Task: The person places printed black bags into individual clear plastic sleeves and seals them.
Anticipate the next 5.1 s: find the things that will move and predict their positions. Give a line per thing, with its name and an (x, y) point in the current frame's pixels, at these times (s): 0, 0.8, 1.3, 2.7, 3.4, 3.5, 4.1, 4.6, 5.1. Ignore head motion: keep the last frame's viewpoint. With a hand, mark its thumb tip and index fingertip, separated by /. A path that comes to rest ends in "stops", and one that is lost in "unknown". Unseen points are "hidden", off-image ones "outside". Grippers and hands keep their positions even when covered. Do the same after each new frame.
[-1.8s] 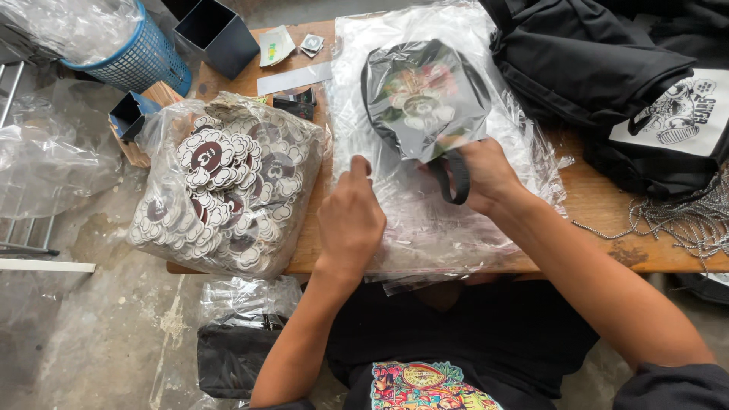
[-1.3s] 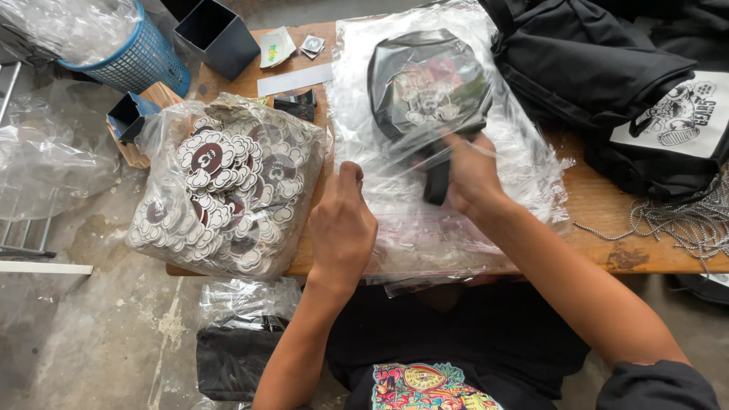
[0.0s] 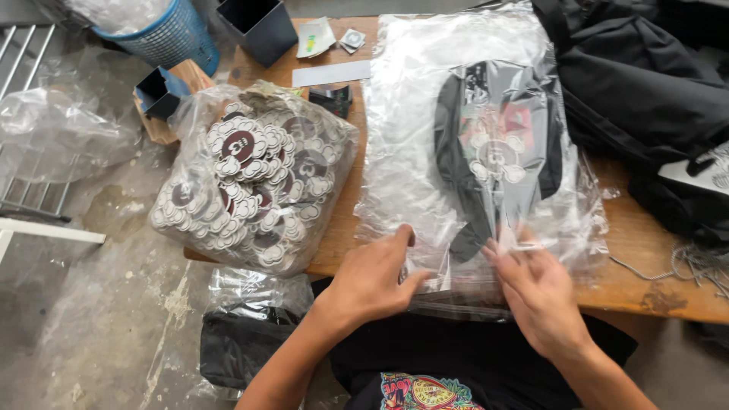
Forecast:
clear plastic sleeve: (490, 171) (476, 164) (476, 164) (515, 176) (510, 165) (508, 164) (496, 179) (484, 191) (484, 178)
small dark sticker: hidden hidden (321, 97) (607, 256) (578, 149) (545, 146) stops
left hand: (431, 272)/(410, 247) (306, 72)/(304, 76) (306, 64)/(304, 68) (514, 209)/(518, 209) (528, 221)/(522, 206) (501, 238)/(499, 212) (396, 250)/(404, 229) (381, 307)/(424, 253) (396, 257)/(422, 243)
right hand: (500, 260)/(500, 223) (334, 96)/(338, 83) (331, 98)/(334, 104) (525, 251)/(525, 246) (511, 184)/(524, 159) (492, 208)/(508, 186) (587, 262)/(602, 233) (563, 314)/(565, 251) (575, 275)/(531, 247)

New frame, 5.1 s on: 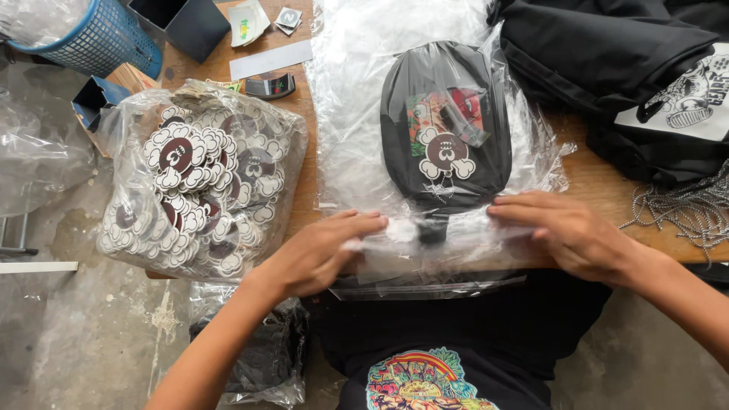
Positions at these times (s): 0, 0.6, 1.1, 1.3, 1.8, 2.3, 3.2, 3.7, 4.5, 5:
black printed pouch with skull tag: (445, 128) (452, 123) (446, 123) (445, 125) (448, 123) (447, 118) (447, 119) (325, 238) (233, 359) (229, 359)
clear plastic sleeve: (442, 148) (444, 132) (441, 130) (442, 131) (446, 128) (447, 124) (447, 126) (322, 249) (234, 358) (233, 359)
left hand: (357, 246)/(384, 226) (337, 159)/(351, 177) (355, 168)/(347, 180) (361, 148)/(341, 146) (454, 190)/(441, 144) (449, 191)/(414, 135) (434, 210)/(411, 129) (217, 275)/(166, 241) (200, 375)/(168, 378) (227, 332)/(203, 320)
right hand: (539, 237)/(495, 213) (529, 126)/(529, 157) (503, 138)/(523, 164) (503, 137)/(522, 167) (511, 146)/(537, 120) (456, 197)/(472, 135) (446, 179)/(418, 147) (407, 249)/(389, 198) (274, 360)/(290, 313) (254, 371)/(237, 337)

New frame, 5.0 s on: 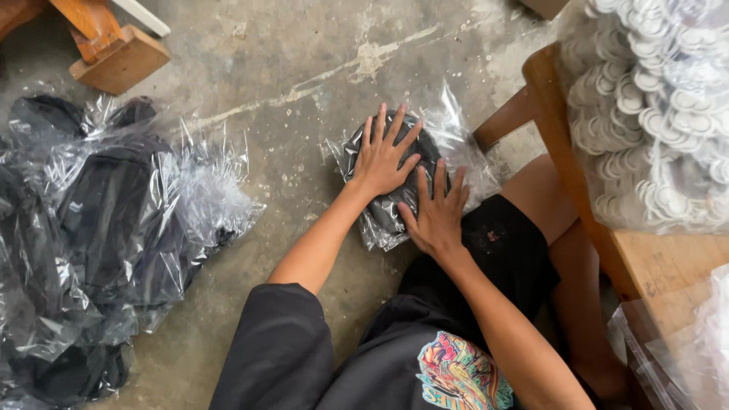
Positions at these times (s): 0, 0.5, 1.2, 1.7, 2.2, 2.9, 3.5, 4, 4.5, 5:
black printed pouch with skull tag: (393, 171) (428, 178) stops
clear plastic sleeve: (399, 177) (436, 173) stops
left hand: (419, 154)/(423, 123) (497, 150)/(496, 121) outside outside outside outside outside outside outside outside
right hand: (399, 206)/(421, 170) (495, 272)/(501, 233) outside outside outside outside outside outside outside outside

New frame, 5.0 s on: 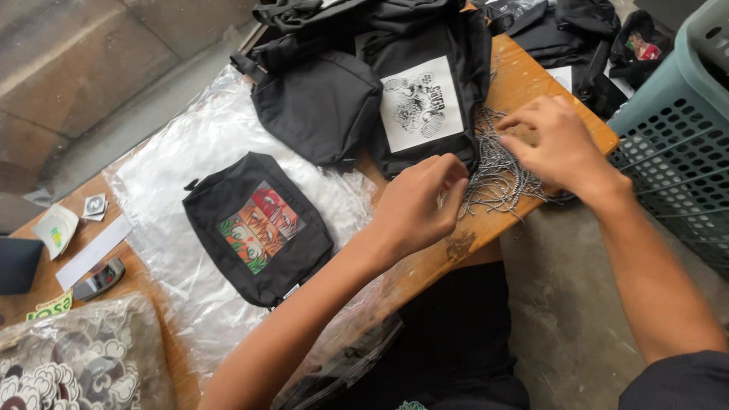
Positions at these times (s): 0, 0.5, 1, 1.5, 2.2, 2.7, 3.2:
black-and-white twisted string: hidden (496, 119) (385, 196) (188, 289) hidden hidden (292, 204)
skull-and-crossbones hang tag: hidden hidden hidden hidden outside (90, 394) (224, 204)
left hand: (461, 185)/(462, 183) (479, 147)/(467, 117) (323, 213)/(319, 224) (181, 388)/(182, 388) outside (67, 396)/(58, 377) (211, 209)/(208, 210)
right hand: (500, 139)/(500, 129) (502, 108)/(501, 115) (453, 179)/(435, 177) (226, 205)/(227, 212) outside (76, 368)/(103, 358) (250, 168)/(251, 173)

